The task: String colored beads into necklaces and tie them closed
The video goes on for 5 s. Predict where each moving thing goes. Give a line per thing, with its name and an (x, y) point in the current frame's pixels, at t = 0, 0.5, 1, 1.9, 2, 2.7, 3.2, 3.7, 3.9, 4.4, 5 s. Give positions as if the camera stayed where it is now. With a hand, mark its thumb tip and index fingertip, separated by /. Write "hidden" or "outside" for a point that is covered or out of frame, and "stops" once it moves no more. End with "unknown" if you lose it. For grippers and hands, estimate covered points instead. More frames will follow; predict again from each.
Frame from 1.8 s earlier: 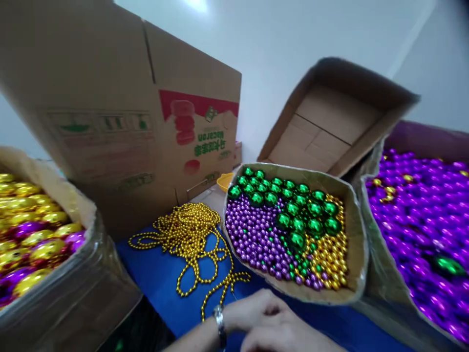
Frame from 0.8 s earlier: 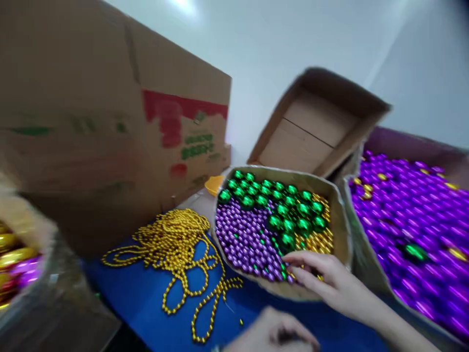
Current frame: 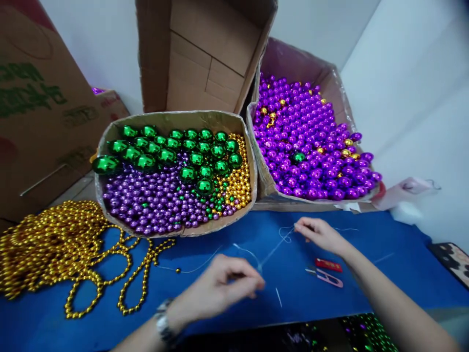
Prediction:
left hand: (261, 284)/(268, 294) (244, 265)/(245, 262) (210, 255)/(213, 256) (230, 238)/(232, 239) (229, 236)/(231, 238) (223, 242)/(221, 251) (224, 245)/(220, 258) (216, 245)/(218, 249) (216, 246)/(220, 250) (212, 247)/(214, 255) (215, 248)/(215, 255)
right hand: (296, 225)/(297, 234) (284, 246)/(282, 246) (278, 278)/(272, 270) (239, 298)/(236, 296) (206, 313)/(203, 309) (230, 238)/(225, 237) (225, 249)/(221, 247) (225, 248)/(220, 251) (222, 255)/(214, 255) (226, 248)/(222, 252) (223, 252)/(215, 244)

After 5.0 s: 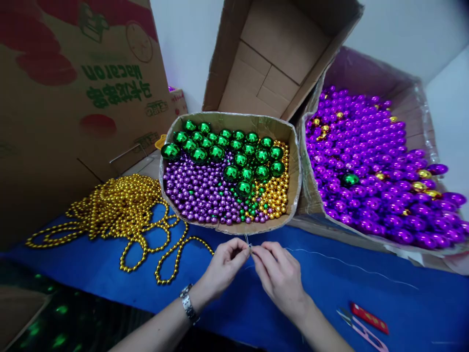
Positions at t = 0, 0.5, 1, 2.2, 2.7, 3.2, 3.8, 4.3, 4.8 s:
long gold bead strand: (119, 208) (119, 208) (119, 208) (130, 211) (152, 208) (138, 209) (135, 211) (139, 211) (155, 212)
short gold bead strand on thread: hidden hidden hidden (263, 287) (247, 308) (242, 308) (247, 316) (243, 310) (251, 280)
left hand: (253, 250)/(250, 258) (252, 252)/(257, 258) (252, 252)/(252, 260) (211, 281)/(212, 282) (194, 297)/(198, 296) (193, 292)/(193, 295) (185, 296)/(187, 303) (187, 290)/(185, 301) (199, 271)/(197, 274)
right hand: (258, 257)/(251, 247) (257, 255)/(251, 253) (282, 238)/(277, 241) (316, 297)/(322, 300) (314, 325)/(321, 338) (315, 327)/(320, 339) (312, 338)/(317, 342) (311, 326)/(317, 337) (319, 299)/(325, 306)

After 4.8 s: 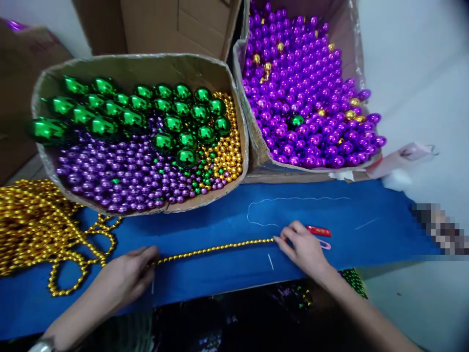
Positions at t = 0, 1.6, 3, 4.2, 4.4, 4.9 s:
long gold bead strand: (29, 230) (84, 232) (145, 221) stops
short gold bead strand on thread: (216, 248) (330, 189) (330, 189) (322, 192) stops
pink thread snips: (325, 244) (307, 236) (295, 215) (284, 247) (276, 248) (296, 232)
left hand: (155, 264)/(156, 267) (168, 235)/(164, 238) (206, 229)/(206, 218) (260, 255)/(255, 255) (261, 254)/(254, 254) (279, 263)/(276, 268)
right hand: (279, 238)/(284, 240) (311, 242)/(306, 235) (290, 222)/(289, 219) (276, 251)/(276, 240) (271, 252)/(269, 241) (285, 239)/(285, 229)

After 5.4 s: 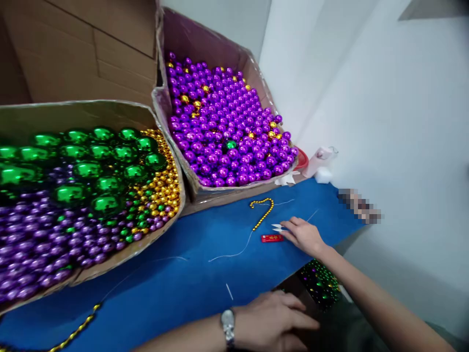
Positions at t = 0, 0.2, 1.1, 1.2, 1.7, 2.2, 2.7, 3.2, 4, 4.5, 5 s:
pink thread snips: (278, 229) (279, 228) (289, 235) stops
long beading needle: hidden hidden hidden hidden hidden (237, 241) (236, 241) (236, 242) (238, 245) (237, 247) (260, 274)
left hand: (309, 348)/(323, 329) (282, 276)/(287, 279) (211, 255)/(231, 254) (217, 260)/(231, 260) (235, 245)/(236, 250) (235, 246)/(237, 251) (234, 249)/(238, 248) (234, 249)/(239, 249) (233, 249)/(238, 249) (234, 248)/(236, 248) (228, 236)/(227, 244)
right hand: (282, 231)/(281, 225) (286, 231)/(286, 224) (285, 223)/(277, 218) (277, 225)/(270, 221) (263, 233)/(255, 231) (250, 246)/(240, 242) (249, 247)/(240, 243) (249, 247)/(241, 245) (247, 248)/(240, 248) (244, 250)/(238, 251) (239, 251)/(231, 247)

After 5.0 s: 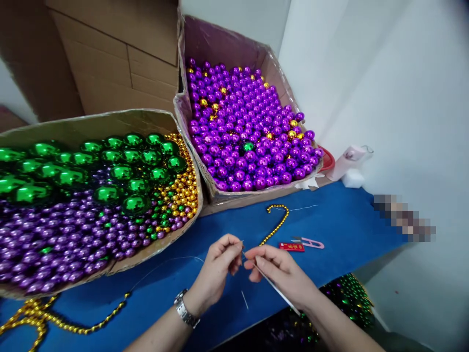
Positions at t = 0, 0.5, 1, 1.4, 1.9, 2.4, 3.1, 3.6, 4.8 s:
short gold bead strand on thread: (286, 210) (284, 209) (290, 212) (299, 225) (298, 229) stops
long beading needle: (277, 289) (259, 235) (376, 87) outside (263, 190) (205, 246) (188, 244) (190, 241) hidden
left hand: (243, 244)/(242, 251) (244, 233)/(242, 239) (281, 207)/(277, 215) (275, 216)/(273, 224) (214, 274)/(217, 271) (148, 228)/(154, 228) (152, 216)/(158, 214) (156, 220)/(164, 217) (277, 135)/(275, 135)
right hand: (254, 261)/(246, 255) (275, 225)/(269, 229) (361, 111)/(345, 126) outside/(410, 15) (241, 250)/(232, 256) (216, 264)/(210, 268) (208, 263)/(199, 260) (210, 259)/(201, 259) (251, 209)/(247, 205)

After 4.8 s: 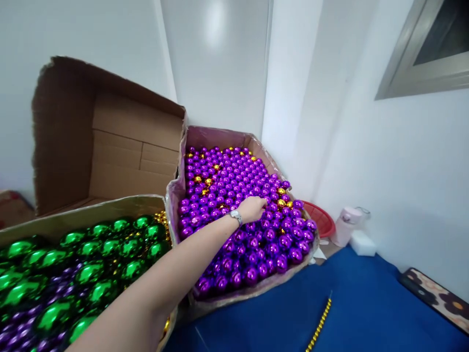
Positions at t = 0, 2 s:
short gold bead strand on thread: (320, 325) (307, 338)
left hand: (269, 212)/(268, 210) (222, 200)/(220, 204)
right hand: (245, 333)/(240, 324) (234, 179)/(234, 180)

